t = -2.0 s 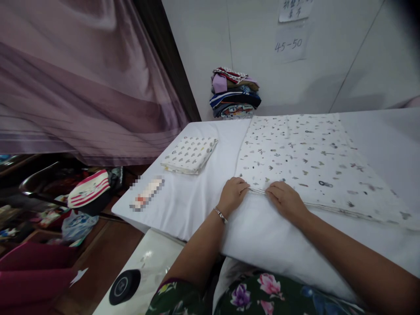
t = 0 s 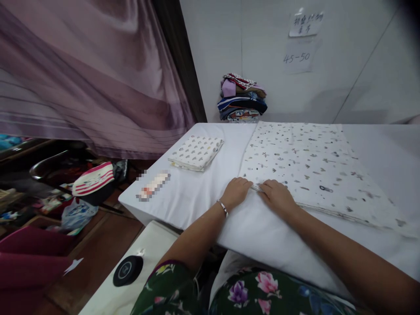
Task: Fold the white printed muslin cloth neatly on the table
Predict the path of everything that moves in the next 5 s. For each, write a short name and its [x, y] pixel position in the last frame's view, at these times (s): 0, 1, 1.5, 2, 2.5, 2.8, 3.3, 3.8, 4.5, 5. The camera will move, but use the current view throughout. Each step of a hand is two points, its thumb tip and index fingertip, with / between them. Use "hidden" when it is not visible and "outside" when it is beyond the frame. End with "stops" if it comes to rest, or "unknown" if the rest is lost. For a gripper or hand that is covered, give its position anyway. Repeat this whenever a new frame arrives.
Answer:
left hand: [248, 188]/[252, 186] [245, 192]/[250, 192] [246, 191]/[249, 192] [239, 192]/[242, 193] [234, 193]/[237, 193] [234, 192]/[237, 193] [230, 193]/[234, 190] [234, 192]/[233, 191] [231, 195]/[233, 184] [232, 191]/[234, 190]
right hand: [260, 191]/[260, 190] [258, 190]/[255, 189] [257, 195]/[254, 191] [258, 193]/[255, 191] [258, 194]/[255, 193] [253, 193]/[249, 190] [250, 192]/[246, 192] stops

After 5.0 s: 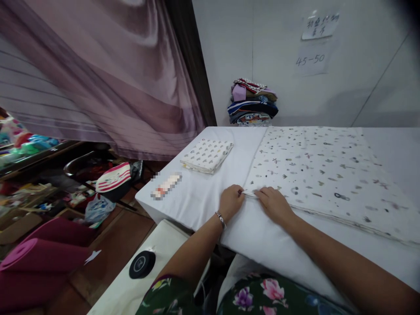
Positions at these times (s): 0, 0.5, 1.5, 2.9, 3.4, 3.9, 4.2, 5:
white muslin cloth with small mixed prints: [325, 167] [323, 168] [309, 163] [307, 167] [304, 166] [302, 170] [309, 158] [306, 160]
left hand: [242, 194]/[244, 193] [240, 196]/[245, 193] [252, 192]/[251, 195] [242, 185]/[241, 181] [240, 185]/[239, 183] unknown
right hand: [261, 198]/[255, 193] [259, 198]/[254, 197] [404, 242]/[388, 230] [409, 232]/outside [407, 235]/outside [410, 234]/outside outside outside

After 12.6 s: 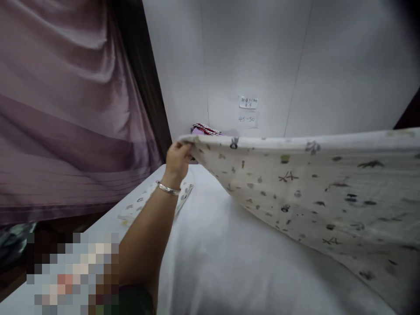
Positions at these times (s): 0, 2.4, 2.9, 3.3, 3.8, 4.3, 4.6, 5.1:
white muslin cloth with small mixed prints: [315, 197] [267, 202] stops
left hand: [193, 145]/[191, 142] [211, 220]/[204, 212] [213, 213]/[205, 210] [203, 222]/[202, 212] [266, 239]/[267, 236] [265, 231]/[264, 234] [267, 237]/[265, 240] [269, 245]/[268, 238]

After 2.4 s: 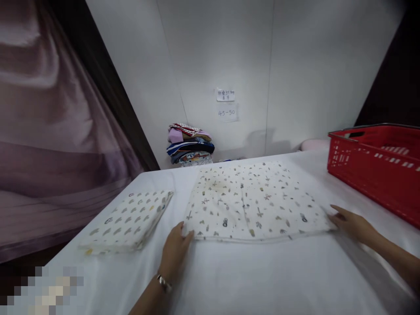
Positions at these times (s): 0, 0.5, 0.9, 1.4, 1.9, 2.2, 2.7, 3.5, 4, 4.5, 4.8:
left hand: [191, 230]/[184, 222] [194, 222]/[185, 219] [182, 235]/[181, 223] [249, 241]/[250, 236] [248, 231]/[248, 235] [251, 238]/[249, 241] [254, 246]/[253, 239] [247, 237]/[249, 234] [245, 223]/[246, 223] [247, 230]/[247, 233] [244, 233]/[250, 232]
right hand: [329, 214]/[325, 207] [319, 213]/[328, 216] [324, 216]/[332, 221] [278, 239]/[272, 236] [279, 232]/[274, 232] [278, 237]/[275, 240] [280, 241]/[275, 241] [282, 231]/[276, 230] [276, 225]/[271, 225] [277, 229]/[271, 229] [279, 232]/[271, 230]

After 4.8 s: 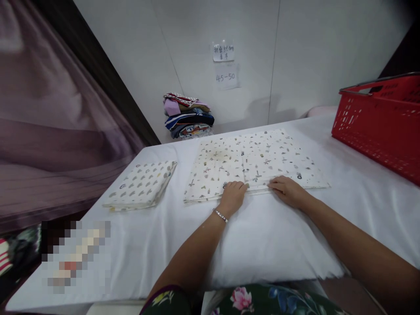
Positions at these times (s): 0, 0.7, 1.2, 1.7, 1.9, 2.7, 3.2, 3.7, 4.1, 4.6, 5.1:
left hand: [242, 191]/[247, 190] [248, 194]/[246, 193] [249, 193]/[249, 191] [249, 195]/[250, 197] [250, 196]/[250, 197] [247, 192]/[250, 193] [245, 185]/[247, 187] [246, 199]/[251, 197] [254, 196]/[260, 193] stops
right hand: [274, 189]/[267, 188] [275, 185]/[268, 184] [278, 186]/[271, 186] [280, 190]/[272, 191] [279, 190]/[272, 193] [280, 190]/[274, 193] [282, 175]/[278, 180] [287, 190]/[280, 195] [287, 195]/[279, 197] [320, 190]/[309, 186] [325, 187]/[318, 188]

